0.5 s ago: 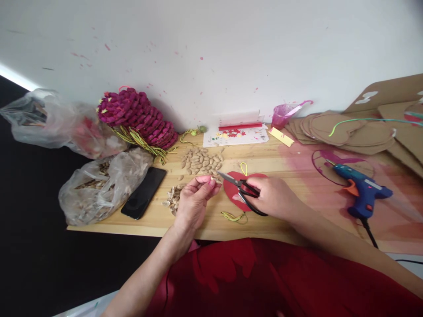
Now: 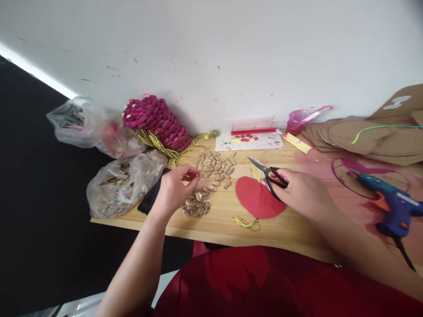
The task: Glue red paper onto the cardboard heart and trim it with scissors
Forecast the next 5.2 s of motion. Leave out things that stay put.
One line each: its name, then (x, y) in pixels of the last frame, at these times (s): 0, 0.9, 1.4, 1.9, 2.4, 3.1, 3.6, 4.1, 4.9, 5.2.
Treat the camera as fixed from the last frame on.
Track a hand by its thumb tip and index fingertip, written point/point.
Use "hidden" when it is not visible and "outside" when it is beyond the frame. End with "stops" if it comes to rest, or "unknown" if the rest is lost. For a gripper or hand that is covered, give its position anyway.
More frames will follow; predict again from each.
black-handled scissors: (269, 173) (283, 164) stops
left hand: (198, 179)/(198, 175) (186, 172)/(191, 172) (198, 180)/(201, 179) (209, 189)/(215, 190) (206, 183)/(211, 181) (200, 190)/(206, 189) (198, 183)/(203, 183) (200, 184)/(205, 182) (199, 184)/(203, 183) (196, 184)/(201, 184)
right hand: (266, 181)/(277, 186) (285, 170)/(292, 171) (288, 169)/(295, 166) (278, 172)/(276, 171) (272, 177)/(269, 179) (266, 181)/(265, 184) (264, 183)/(265, 187) stops

